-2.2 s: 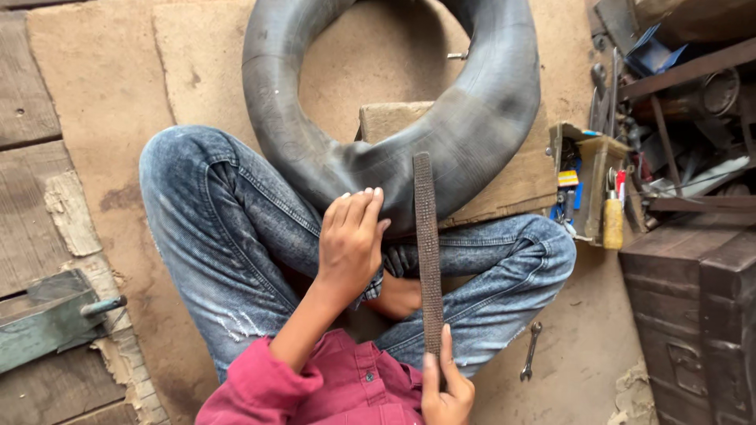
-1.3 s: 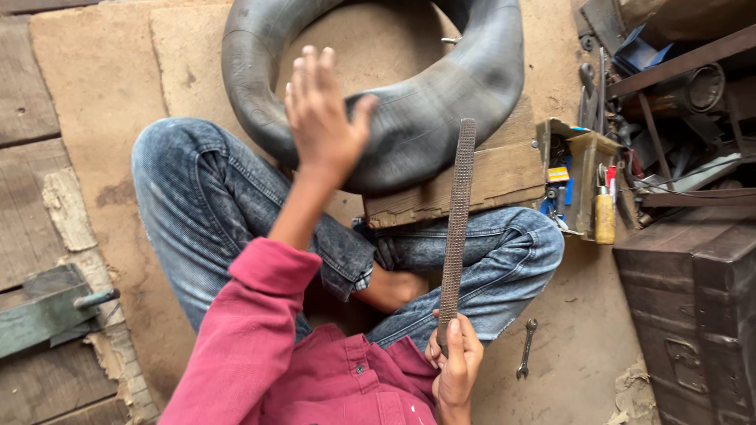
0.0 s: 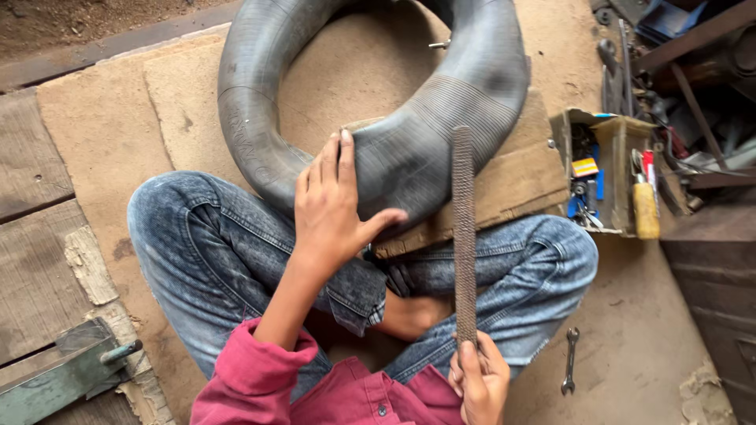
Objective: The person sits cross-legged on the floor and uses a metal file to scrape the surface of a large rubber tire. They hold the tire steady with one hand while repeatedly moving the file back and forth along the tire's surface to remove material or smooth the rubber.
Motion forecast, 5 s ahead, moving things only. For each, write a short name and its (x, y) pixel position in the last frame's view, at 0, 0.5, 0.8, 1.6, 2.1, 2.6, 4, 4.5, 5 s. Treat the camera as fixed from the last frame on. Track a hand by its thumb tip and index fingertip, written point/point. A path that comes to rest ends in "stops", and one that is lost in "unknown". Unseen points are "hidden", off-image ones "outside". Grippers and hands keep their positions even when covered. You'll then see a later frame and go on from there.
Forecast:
black rubber inner tube: (431, 130) (449, 135) (449, 133) (443, 138) (443, 136) (435, 135) (435, 135) (444, 139) (441, 139)
long metal rasp file: (464, 246) (434, 253) (442, 248) (446, 265) (418, 147) (411, 196) (398, 179) (437, 285) (425, 195)
left hand: (406, 212)/(341, 131) (386, 205)/(358, 178) (387, 201)/(368, 193) (387, 211)/(373, 196) (387, 213)/(373, 200) (384, 212)/(372, 202) (385, 212)/(371, 215) (388, 214)/(376, 210) (390, 217)/(377, 213)
right hand: (466, 345)/(457, 335) (448, 347)/(446, 337) (458, 345)/(451, 333) (465, 370)/(457, 366) (439, 254)/(434, 271) (434, 294)/(437, 301) (416, 273)/(418, 291) (457, 371)/(456, 364) (432, 303)/(429, 316)

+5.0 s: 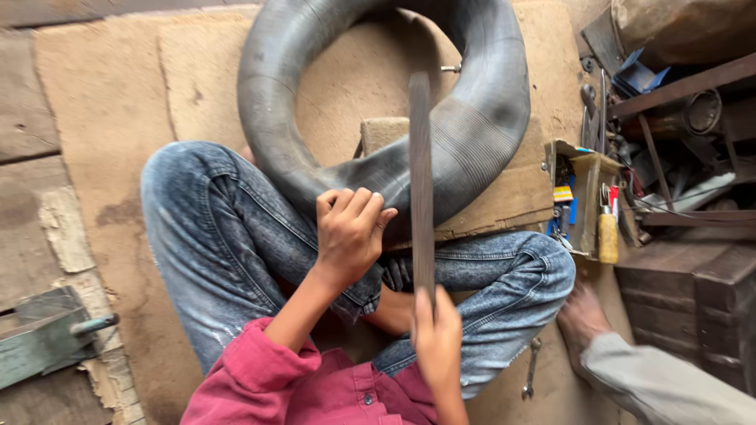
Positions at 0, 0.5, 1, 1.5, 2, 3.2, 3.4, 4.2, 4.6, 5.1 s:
black rubber inner tube: (451, 142) (452, 141) (452, 140) (457, 134) (458, 141) (457, 127) (459, 131) (461, 123) (455, 127) (453, 112)
long metal rasp file: (423, 195) (412, 141) (418, 232) (419, 240) (415, 143) (406, 165) (409, 165) (406, 206) (394, 168) (410, 250)
left hand: (395, 209)/(383, 204) (393, 210)/(380, 207) (393, 210)/(381, 206) (396, 204)/(383, 202) (400, 207)/(385, 206) (396, 195)/(381, 201) (394, 196)/(380, 202) (392, 195)/(378, 200) (388, 192)/(373, 198) (387, 187)/(372, 197)
right hand: (420, 296)/(415, 309) (423, 240)/(421, 259) (439, 319)/(434, 318) (421, 334)/(438, 299) (415, 243)/(428, 207) (418, 252)/(431, 219) (419, 252)/(433, 220) (415, 292)/(430, 261) (403, 244)/(419, 208) (424, 334)/(436, 304)

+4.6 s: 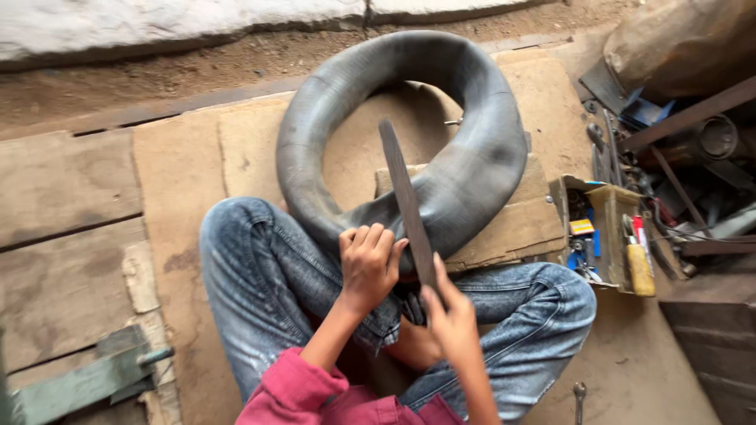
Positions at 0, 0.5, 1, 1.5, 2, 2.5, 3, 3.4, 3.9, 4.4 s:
long metal rasp file: (411, 218) (435, 296) (434, 279) (433, 188) (420, 192) (434, 270) (437, 261) (526, 296) (458, 299) (445, 308)
left hand: (404, 240)/(392, 245) (403, 235)/(391, 245) (408, 242)/(397, 250) (411, 240)/(398, 248) (413, 248)/(401, 256) (413, 250)/(401, 259) (418, 263)/(403, 240) (407, 256)/(404, 239) (416, 273)/(396, 236) (410, 256)/(404, 250)
right hand: (424, 289)/(436, 253) (453, 383)/(464, 350) (448, 363)/(461, 331) (439, 273)/(449, 241) (436, 271)/(446, 239) (442, 355)/(456, 321) (448, 343)/(458, 315) (486, 406)/(482, 408) (461, 398)/(460, 393) (448, 402)/(454, 406)

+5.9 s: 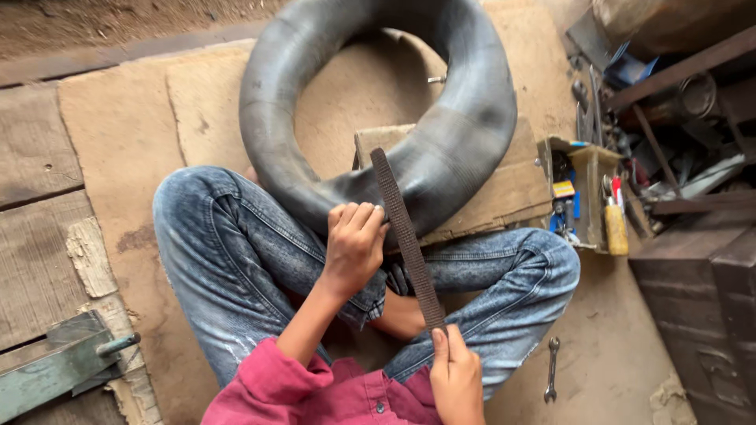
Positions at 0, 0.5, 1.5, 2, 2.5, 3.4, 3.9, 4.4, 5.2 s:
black rubber inner tube: (443, 144) (446, 145) (459, 151) (445, 146) stops
long metal rasp file: (411, 251) (406, 176) (411, 214) (417, 258) (399, 175) (404, 236) (402, 186) (389, 139) (412, 142)
right hand: (436, 324)/(436, 329) (426, 259)/(427, 275) (440, 286)/(443, 295) (442, 333)/(441, 340) (433, 268)/(434, 275) (421, 319)/(421, 330) (429, 272)/(430, 282) (419, 216)/(427, 234) (424, 229)/(432, 224)

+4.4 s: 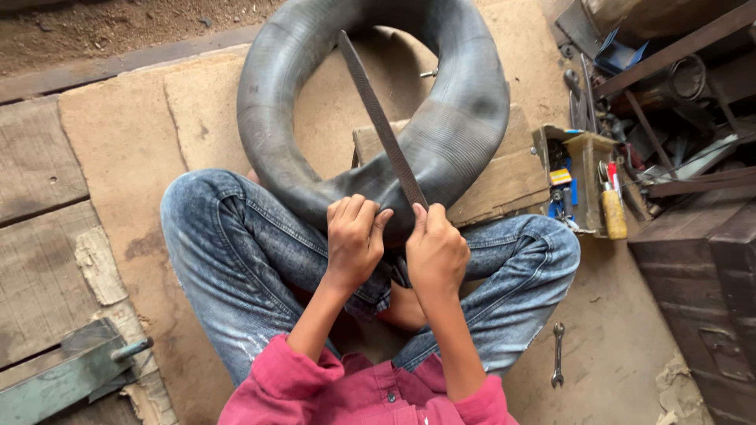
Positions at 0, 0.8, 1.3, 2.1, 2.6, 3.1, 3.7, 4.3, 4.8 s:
long metal rasp file: (386, 133) (409, 136) (402, 211) (398, 145) (393, 198) (410, 248) (411, 252) (412, 208) (397, 160)
left hand: (389, 211)/(379, 216) (384, 215)/(374, 218) (387, 218)/(377, 220) (388, 218)/(378, 219) (385, 215)/(376, 218) (387, 217)/(377, 221) (385, 219)/(374, 222) (388, 221)/(376, 227) (393, 225)/(381, 231)
right hand: (418, 209)/(427, 226) (424, 220)/(432, 215) (410, 302)/(419, 266) (405, 236)/(414, 202) (410, 282)/(419, 247) (438, 335)/(443, 298) (430, 342)/(436, 307) (425, 300)/(433, 268) (411, 242)/(418, 210)

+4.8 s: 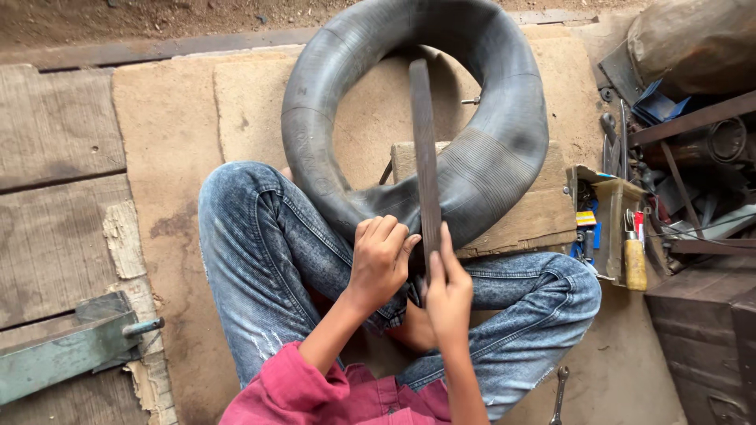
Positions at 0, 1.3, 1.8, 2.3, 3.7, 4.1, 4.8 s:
black rubber inner tube: (476, 162) (480, 152) (479, 152) (483, 152) (475, 145) (477, 148) (465, 157)
long metal rasp file: (428, 171) (448, 204) (450, 206) (437, 275) (478, 247) (479, 249) (459, 255)
left hand: (418, 236)/(406, 241) (405, 213)/(407, 191) (418, 205)/(420, 188) (425, 183)/(434, 181) (386, 196)/(387, 192) (421, 251)/(394, 177) (407, 213)/(395, 194)
right hand: (432, 255)/(443, 223) (445, 286)/(451, 258) (443, 292)/(455, 263) (449, 368)/(433, 367) (468, 330)/(453, 326) (469, 330)/(455, 327) (459, 352)/(448, 347)

